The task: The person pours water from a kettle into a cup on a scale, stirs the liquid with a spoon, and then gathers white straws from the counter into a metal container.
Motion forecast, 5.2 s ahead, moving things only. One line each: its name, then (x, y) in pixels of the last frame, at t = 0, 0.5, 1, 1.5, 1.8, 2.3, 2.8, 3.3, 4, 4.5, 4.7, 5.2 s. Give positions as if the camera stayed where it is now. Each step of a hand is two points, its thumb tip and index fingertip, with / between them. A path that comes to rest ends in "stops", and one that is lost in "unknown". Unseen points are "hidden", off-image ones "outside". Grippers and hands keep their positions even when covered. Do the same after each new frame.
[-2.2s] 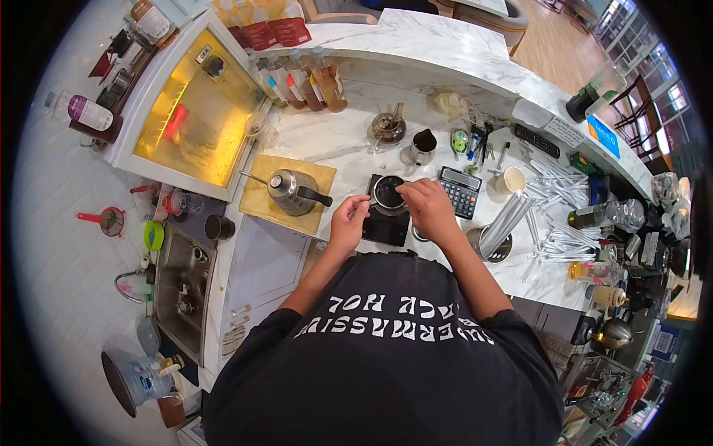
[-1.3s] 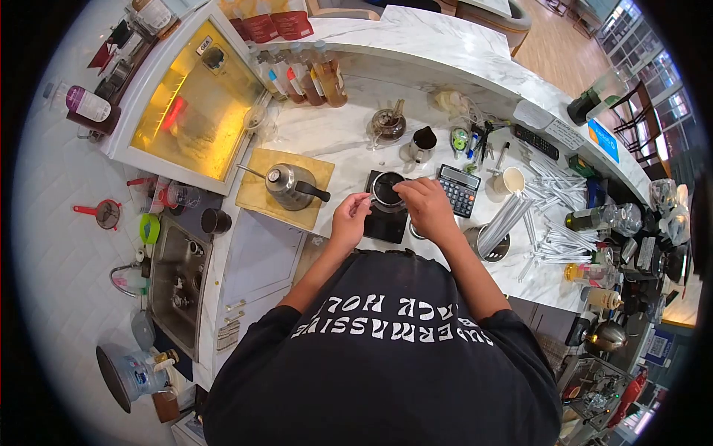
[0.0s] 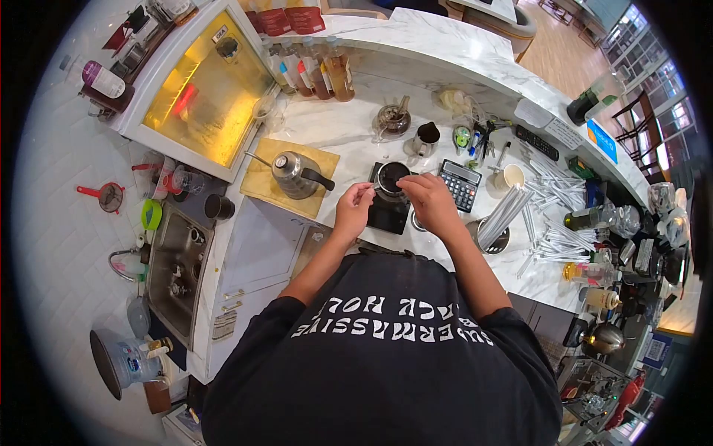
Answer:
small metal spoon: (398, 182) (395, 180) (400, 176) (403, 172) (395, 179) (403, 176) (424, 171) (443, 136) (431, 124) stops
round metal filter lid: (422, 221) (422, 221) (422, 221) (422, 221) (422, 221) (422, 221) (422, 221) (422, 221) (422, 221) (422, 221) (422, 221) (418, 235)
left hand: (371, 187)/(372, 183) (371, 188)/(373, 183) (372, 189)/(375, 186) (372, 190)/(374, 188) (372, 191)/(376, 188) (364, 182)/(368, 178) (364, 182)/(367, 178) (362, 181)/(363, 178) (360, 178)/(364, 178) (359, 181)/(365, 181) (361, 186)/(365, 185) (355, 201)/(360, 198)
right hand: (411, 191)/(402, 181) (408, 189)/(401, 180) (413, 187)/(404, 176) (415, 187)/(408, 174) (406, 192)/(398, 179) (411, 192)/(408, 178) (446, 177)/(443, 170) (459, 136)/(459, 133) (432, 122)/(432, 116) (439, 153)/(443, 144) (426, 202)/(430, 192) (407, 246)/(425, 226)

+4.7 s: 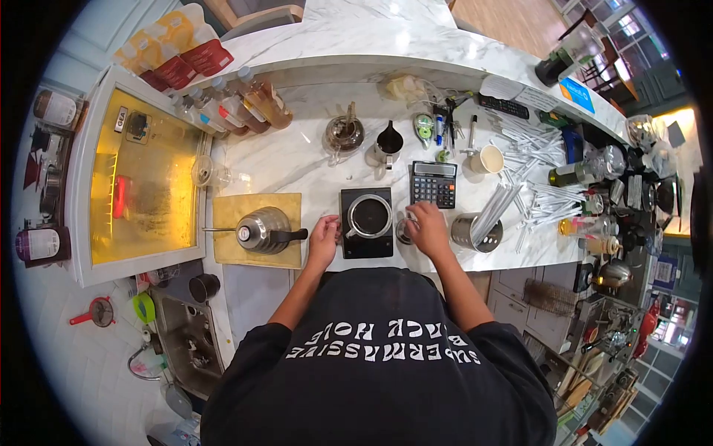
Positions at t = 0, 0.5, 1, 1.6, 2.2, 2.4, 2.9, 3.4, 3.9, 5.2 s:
round metal filter lid: (408, 231) (408, 248) (410, 262) (434, 231) (374, 212) (369, 215) stops
single white wrapped straw: hidden hidden hidden hidden hidden hidden hidden hidden (552, 211) (540, 197)
left hand: (334, 220)/(338, 215) (334, 237)/(337, 231) (341, 239)/(341, 233) (341, 238)/(341, 233) (335, 235)/(336, 230) (335, 234)/(337, 229) (335, 233)/(335, 229) (335, 236)/(335, 231) (380, 262)/(375, 257) (517, 194)/(504, 196)
right hand: (407, 218)/(409, 206) (401, 266)/(413, 241) (406, 276)/(410, 254) (446, 231)/(433, 225) (381, 229)/(379, 206) (377, 235)/(369, 213) (371, 239)/(369, 218) (417, 247)/(419, 225) (525, 243)/(524, 227) (524, 201)/(525, 201)

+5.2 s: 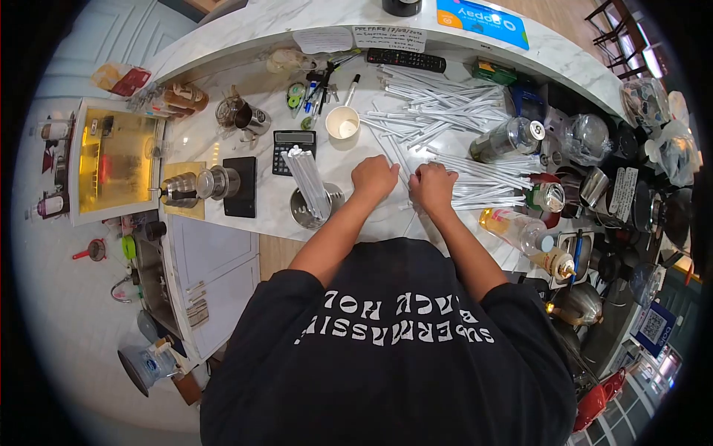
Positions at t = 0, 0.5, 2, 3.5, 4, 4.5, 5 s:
single white wrapped straw: (402, 169) (407, 173) (338, 215) (251, 188) (262, 191) hidden hidden
left hand: (399, 165)/(384, 167) (395, 169)/(380, 172) (347, 221)/(349, 222) (287, 196)/(284, 189) (294, 190)/(288, 175) (302, 187)/(298, 176) (306, 184)/(300, 179)
right hand: (414, 176)/(420, 176) (417, 178)/(423, 178) (450, 185)/(458, 170) (311, 186)/(315, 160) (313, 183)/(322, 165) (312, 180)/(320, 166) (313, 180)/(324, 170)

